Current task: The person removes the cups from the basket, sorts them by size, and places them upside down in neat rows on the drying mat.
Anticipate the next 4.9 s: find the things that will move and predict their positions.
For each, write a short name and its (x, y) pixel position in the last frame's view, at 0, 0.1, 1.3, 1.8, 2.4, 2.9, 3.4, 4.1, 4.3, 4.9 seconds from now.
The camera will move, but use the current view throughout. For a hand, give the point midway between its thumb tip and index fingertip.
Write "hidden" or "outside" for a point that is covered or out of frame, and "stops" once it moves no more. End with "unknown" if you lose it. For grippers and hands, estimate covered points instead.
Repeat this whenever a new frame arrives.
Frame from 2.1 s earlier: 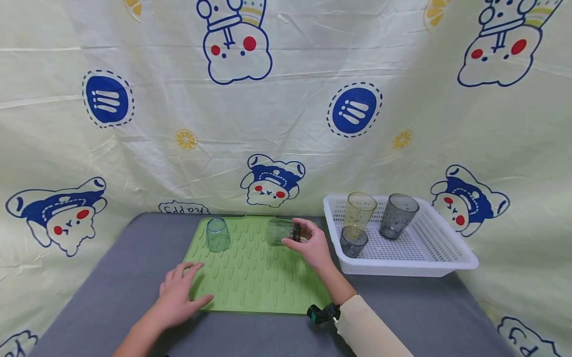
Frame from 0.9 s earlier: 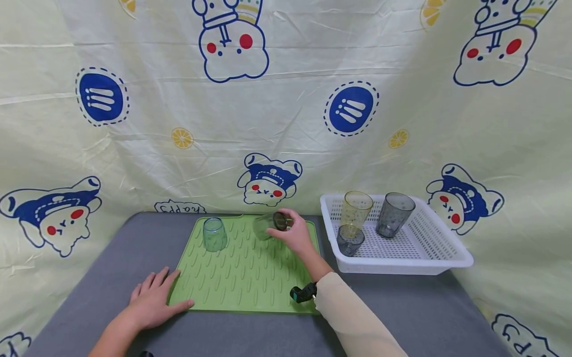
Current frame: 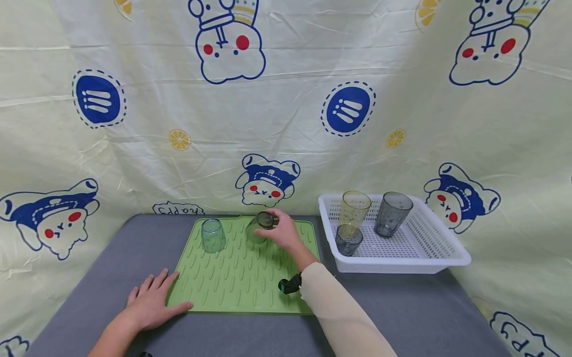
small smoky gray glass: (260, 227) (259, 228) (251, 236) stops
right hand: (270, 220) (268, 221) (260, 228) (261, 229) (261, 230) (262, 230) (267, 231) (283, 242) (288, 246) (316, 249)

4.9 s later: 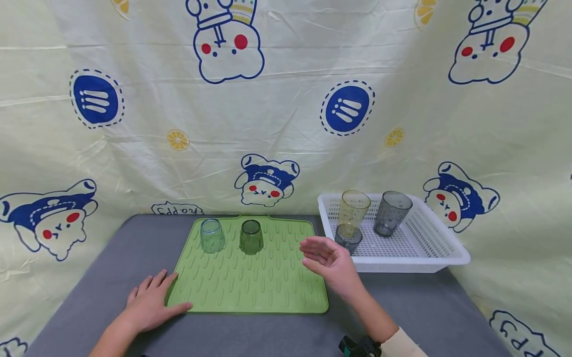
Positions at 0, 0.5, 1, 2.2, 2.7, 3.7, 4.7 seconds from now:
right hand: (315, 249) (346, 235) (367, 221) (365, 229) (362, 232) (358, 236) (360, 231)

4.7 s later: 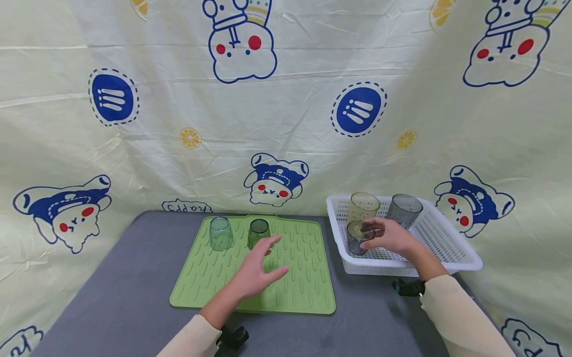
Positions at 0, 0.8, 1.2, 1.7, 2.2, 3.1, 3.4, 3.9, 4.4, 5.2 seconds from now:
small smoky gray glass: (359, 238) (359, 233) (352, 233) (341, 235) (332, 237) (330, 240) (328, 241) (325, 242) (322, 244) (309, 235)
left hand: (296, 249) (308, 243) (312, 241) (318, 238) (324, 235) (327, 238) (326, 238) (321, 239) (319, 241) (284, 255)
right hand: (369, 233) (368, 227) (361, 228) (348, 231) (338, 235) (333, 239) (333, 237) (337, 239) (335, 240) (321, 231)

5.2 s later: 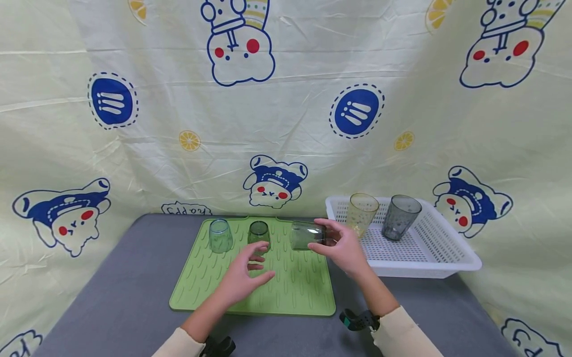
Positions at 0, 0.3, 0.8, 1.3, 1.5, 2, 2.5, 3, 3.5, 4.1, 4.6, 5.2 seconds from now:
small smoky gray glass: (308, 236) (305, 235) (300, 234) (297, 234) (296, 234) (295, 233) (294, 233) (296, 234) (297, 236) stops
left hand: (283, 256) (263, 260) (239, 267) (219, 274) (214, 278) (207, 283) stops
right hand: (320, 232) (314, 230) (310, 230) (309, 229) (309, 228) (308, 227) (305, 225) (306, 225) (306, 227) (307, 229) stops

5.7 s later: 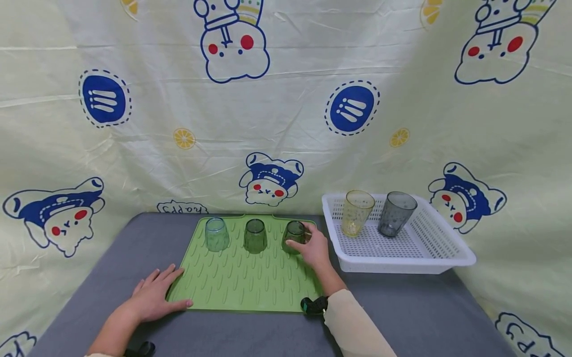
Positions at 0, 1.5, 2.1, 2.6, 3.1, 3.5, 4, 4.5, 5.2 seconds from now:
right hand: (303, 231) (309, 241) (312, 258) (342, 252) (380, 228) (393, 219) (404, 208) (409, 198) (420, 195)

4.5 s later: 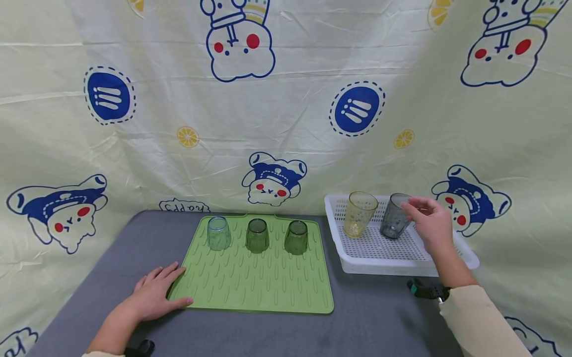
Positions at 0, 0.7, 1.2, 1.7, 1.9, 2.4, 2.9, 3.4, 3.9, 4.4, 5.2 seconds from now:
tall smoky gray glass: (398, 216) (398, 216) (398, 216) (398, 216) (398, 216) (398, 215) (397, 215) (401, 207) (401, 203) (394, 204) (369, 230)
left hand: (202, 281) (202, 281) (202, 281) (202, 281) (202, 281) (205, 277) (223, 265) (237, 264) (243, 260) (252, 257) (271, 257)

